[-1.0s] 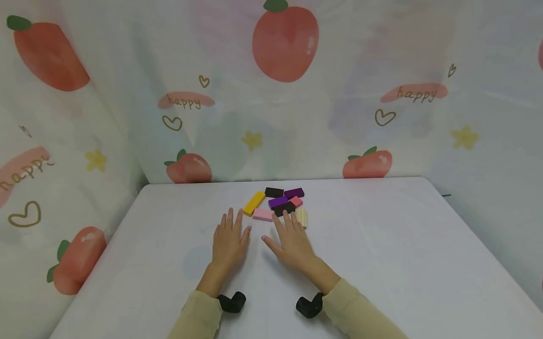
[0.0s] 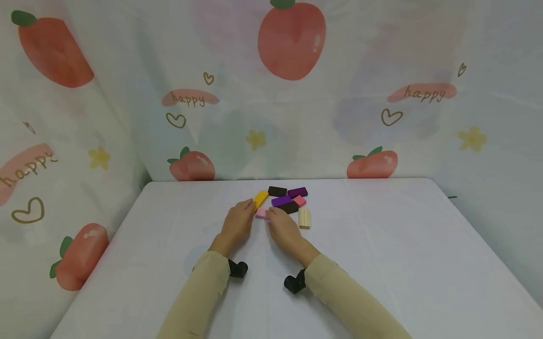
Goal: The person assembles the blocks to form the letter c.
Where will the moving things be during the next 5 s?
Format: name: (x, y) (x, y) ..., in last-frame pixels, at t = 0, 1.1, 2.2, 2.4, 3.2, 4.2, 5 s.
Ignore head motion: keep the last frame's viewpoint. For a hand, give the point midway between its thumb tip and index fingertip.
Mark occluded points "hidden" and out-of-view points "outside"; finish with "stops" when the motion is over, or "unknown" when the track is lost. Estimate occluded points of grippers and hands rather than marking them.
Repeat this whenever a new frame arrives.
long yellow block: (259, 201) (259, 202) (257, 216) (257, 218) (257, 230) (259, 241) (260, 247)
light pink rectangular block: (265, 214) (265, 214) (268, 226) (269, 229) (273, 237) (276, 247) (280, 254)
left hand: (265, 210) (265, 214) (266, 229) (266, 231) (265, 243) (267, 254) (272, 263)
right hand: (277, 217) (277, 219) (282, 230) (282, 232) (286, 241) (289, 251) (294, 260)

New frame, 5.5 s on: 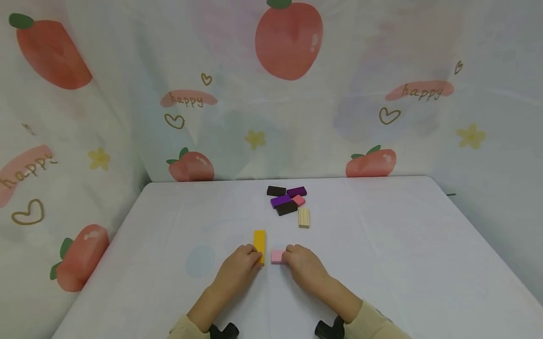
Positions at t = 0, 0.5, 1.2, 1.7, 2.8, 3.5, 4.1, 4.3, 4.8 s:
light pink rectangular block: (280, 257) (278, 257) (277, 269) (275, 271) (268, 276) stops
right hand: (294, 261) (287, 260) (287, 272) (285, 275) (273, 276) stops

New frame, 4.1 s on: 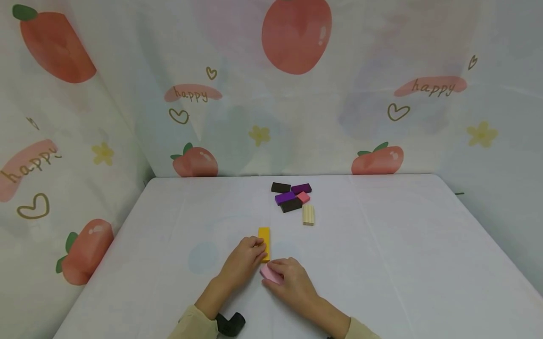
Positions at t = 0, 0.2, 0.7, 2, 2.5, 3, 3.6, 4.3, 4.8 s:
right hand: (275, 271) (275, 271) (275, 271) (274, 270) (274, 268) (293, 238) (311, 213) (311, 211) (306, 219)

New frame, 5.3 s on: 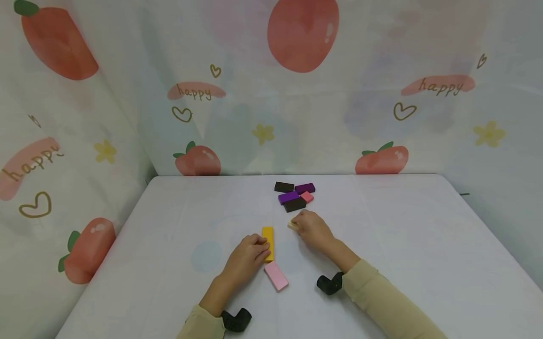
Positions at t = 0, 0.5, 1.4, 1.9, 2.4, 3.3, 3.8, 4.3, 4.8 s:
natural wood block: (295, 226) (288, 227) (281, 223) stops
right hand: (304, 226) (296, 226) (288, 221) (287, 220) stops

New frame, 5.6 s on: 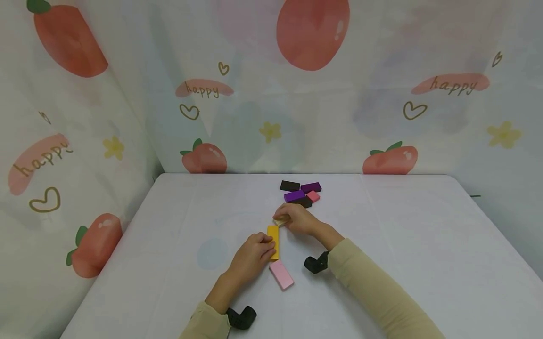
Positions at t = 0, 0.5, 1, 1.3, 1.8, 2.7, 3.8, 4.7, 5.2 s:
dark brown block: (301, 202) (301, 202) (300, 206) (300, 206) (305, 209) (314, 223) (317, 237) (319, 244) (319, 252)
left hand: (285, 247) (285, 247) (285, 247) (286, 248) (286, 248) (286, 247) (289, 268) (291, 274) (291, 275)
right hand: (290, 220) (301, 213) (309, 208) (307, 206) (315, 209) (324, 223) (327, 237) (328, 247) (327, 256)

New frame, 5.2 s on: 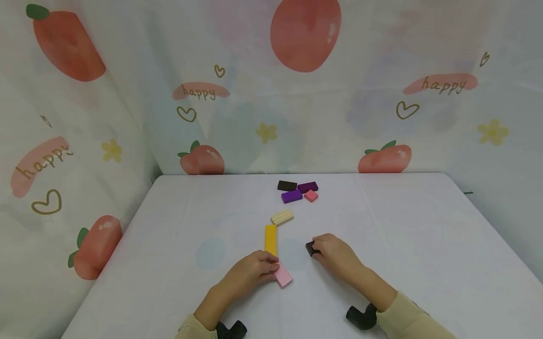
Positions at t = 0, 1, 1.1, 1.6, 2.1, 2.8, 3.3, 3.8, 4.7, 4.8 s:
dark brown block: (314, 249) (315, 269) (315, 270) (314, 278) (312, 281) (309, 286) (308, 289) stops
right hand: (323, 253) (322, 274) (322, 276) (317, 277) (315, 282) (310, 287) (307, 288) stops

